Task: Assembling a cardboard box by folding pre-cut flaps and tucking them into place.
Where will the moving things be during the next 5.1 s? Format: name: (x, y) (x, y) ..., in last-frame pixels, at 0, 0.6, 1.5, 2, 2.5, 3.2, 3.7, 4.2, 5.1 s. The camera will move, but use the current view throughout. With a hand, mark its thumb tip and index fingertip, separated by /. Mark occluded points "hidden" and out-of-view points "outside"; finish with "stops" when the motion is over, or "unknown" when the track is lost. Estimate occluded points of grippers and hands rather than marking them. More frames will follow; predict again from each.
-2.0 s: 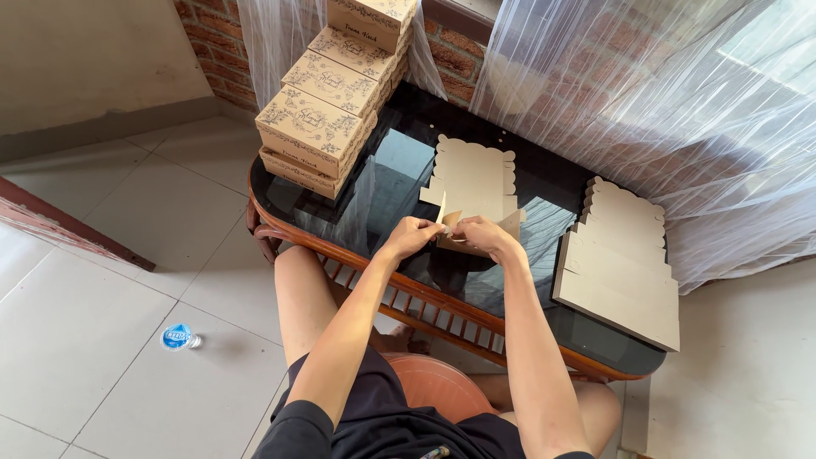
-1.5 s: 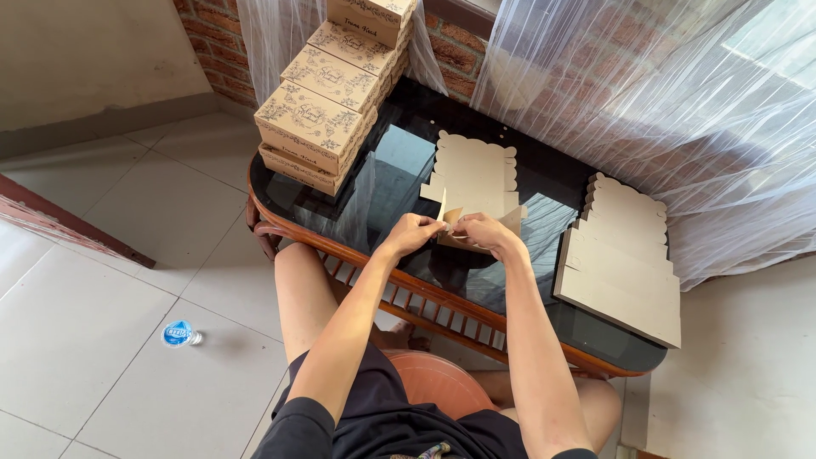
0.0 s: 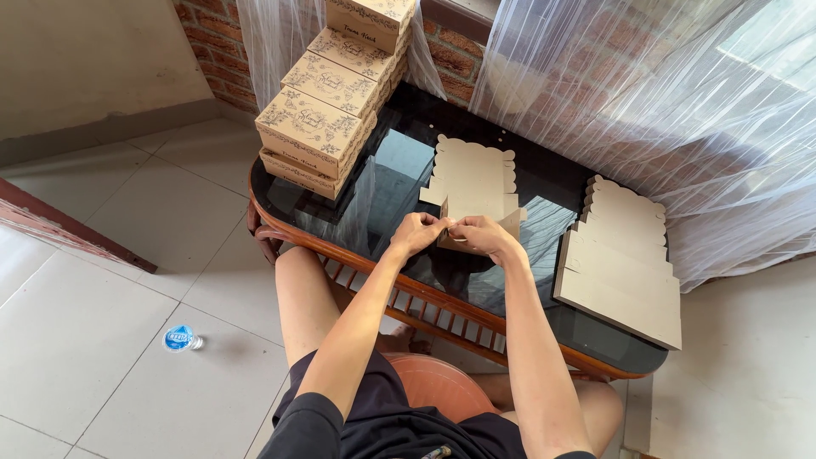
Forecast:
scalloped-edge cardboard box: (474, 198) (474, 197) (489, 226) (495, 232) (495, 232) (496, 232) (499, 233) (494, 232) (492, 229)
left hand: (451, 222)/(440, 229) (451, 224)/(446, 233) (442, 233)/(445, 230) (435, 226)/(435, 215) (440, 229)/(440, 212) (441, 229)/(447, 216) (440, 235)/(457, 231) (440, 223)/(448, 217) (494, 261)/(504, 252)
right hand: (456, 229)/(452, 235) (456, 232)/(453, 238) (466, 248)/(463, 244) (561, 256)/(553, 252) (530, 259)/(551, 258) (524, 263)/(547, 256) (534, 269)/(534, 246) (522, 260)/(519, 251) (527, 255)/(528, 248)

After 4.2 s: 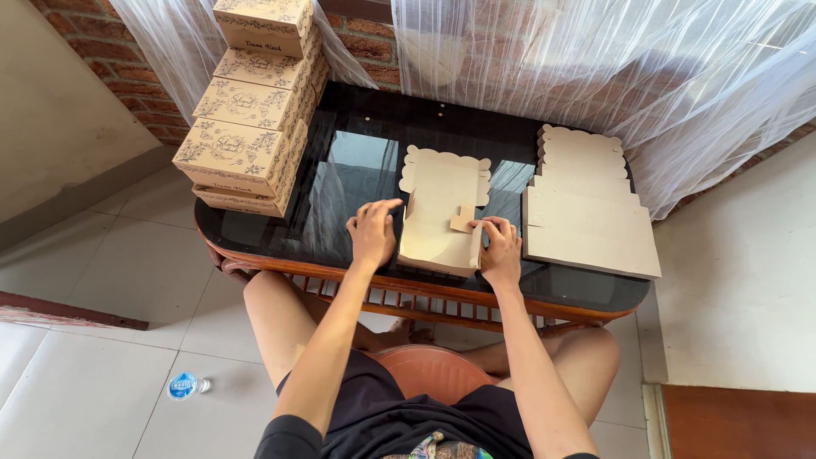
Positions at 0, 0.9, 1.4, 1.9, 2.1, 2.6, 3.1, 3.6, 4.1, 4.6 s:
left hand: (389, 216)/(396, 208) (455, 239)/(465, 228) (455, 226)/(464, 213) (461, 230)/(464, 213) (461, 230)/(465, 213) (432, 187)/(436, 188) (403, 210)/(401, 208) (405, 211)/(410, 201) (408, 213)/(407, 211) (406, 222)/(411, 202)
right hand: (477, 232)/(473, 223) (480, 226)/(481, 219) (476, 225)/(477, 213) (484, 229)/(477, 239) (485, 235)/(477, 235) (487, 236)/(477, 235) (484, 236)/(475, 235) (486, 234)/(481, 235) stops

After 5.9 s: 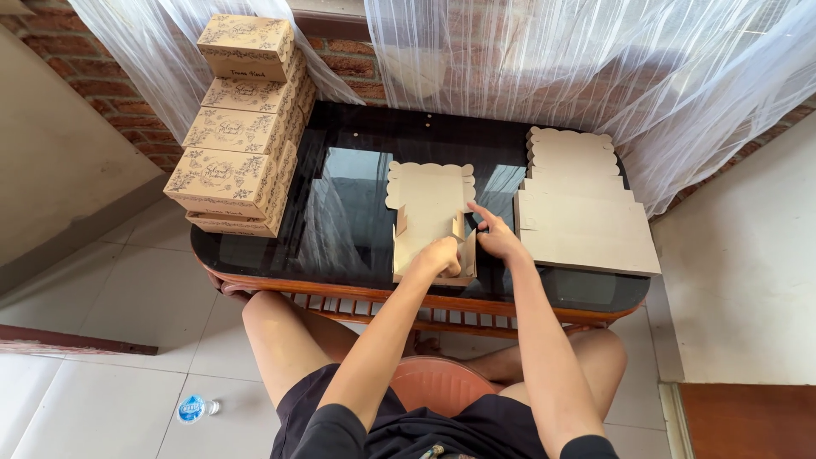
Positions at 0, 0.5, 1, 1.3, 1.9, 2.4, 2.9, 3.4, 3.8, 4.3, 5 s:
left hand: (449, 271)/(455, 270) (450, 272)/(452, 270) (453, 261)/(451, 263) (460, 252)/(459, 261) (473, 229)/(456, 247) (472, 225)/(461, 241) (473, 222)/(465, 235) (469, 222)/(466, 226) stops
right hand: (484, 239)/(468, 207) (479, 244)/(464, 209) (479, 242)/(471, 207) (478, 246)/(476, 204) (478, 253)/(480, 206) (482, 255)/(494, 203) (476, 220)/(470, 228) (470, 219)/(468, 228) (475, 221)/(475, 230) (474, 223)/(477, 235) (469, 223)/(469, 231)

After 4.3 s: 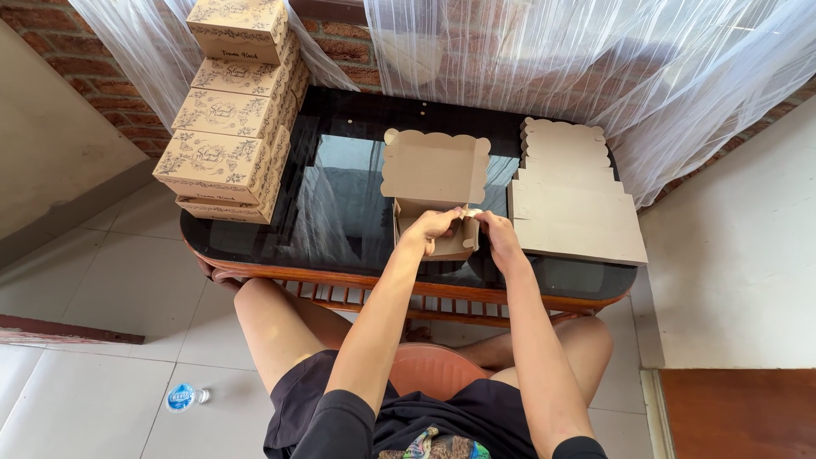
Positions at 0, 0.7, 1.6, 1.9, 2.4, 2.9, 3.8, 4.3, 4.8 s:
left hand: (461, 208)/(453, 218) (462, 206)/(458, 217) (462, 203)/(462, 215) (466, 211)/(463, 215) (468, 214)/(464, 216) (466, 213)/(464, 219) (463, 224)/(465, 229) (423, 189)/(428, 197) (402, 214)/(396, 222)

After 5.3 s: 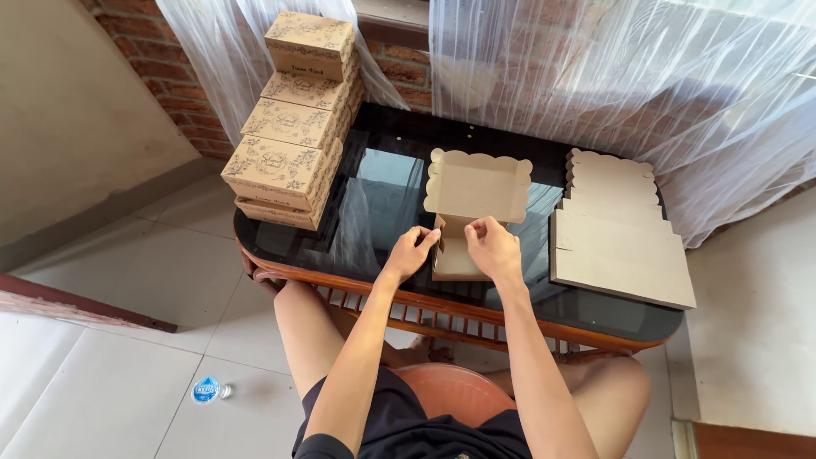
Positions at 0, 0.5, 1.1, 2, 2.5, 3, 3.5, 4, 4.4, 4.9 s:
right hand: (466, 231)/(471, 234) (442, 228)/(433, 227) (439, 224)/(441, 233) (436, 233)/(438, 238) (439, 234)/(439, 239) (437, 236)/(435, 239) (437, 237)/(434, 240) (437, 236)/(434, 240) stops

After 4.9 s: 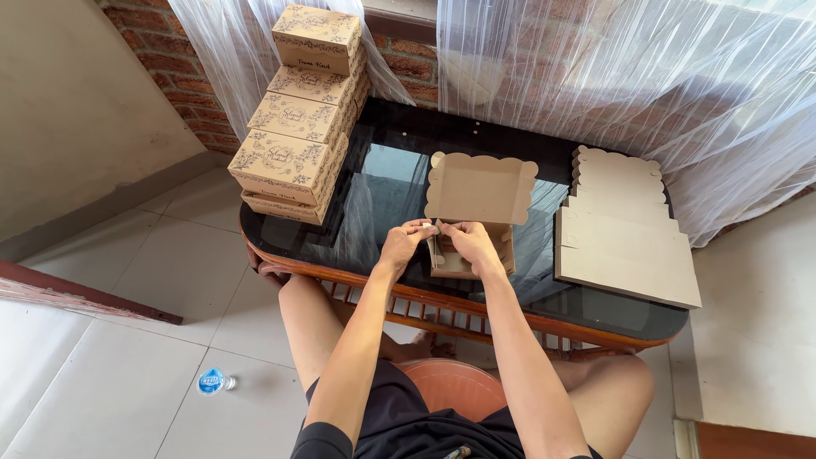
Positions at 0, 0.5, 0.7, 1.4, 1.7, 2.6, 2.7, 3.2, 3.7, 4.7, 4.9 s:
right hand: (440, 225)/(435, 232) (443, 227)/(442, 233) (443, 228)/(442, 234) (439, 234)/(438, 240) (436, 227)/(435, 234) (441, 233)/(440, 240) (436, 232)/(438, 238) (433, 240)/(435, 239) (556, 208)/(545, 208) (517, 226)/(502, 226) (506, 229)/(499, 231)

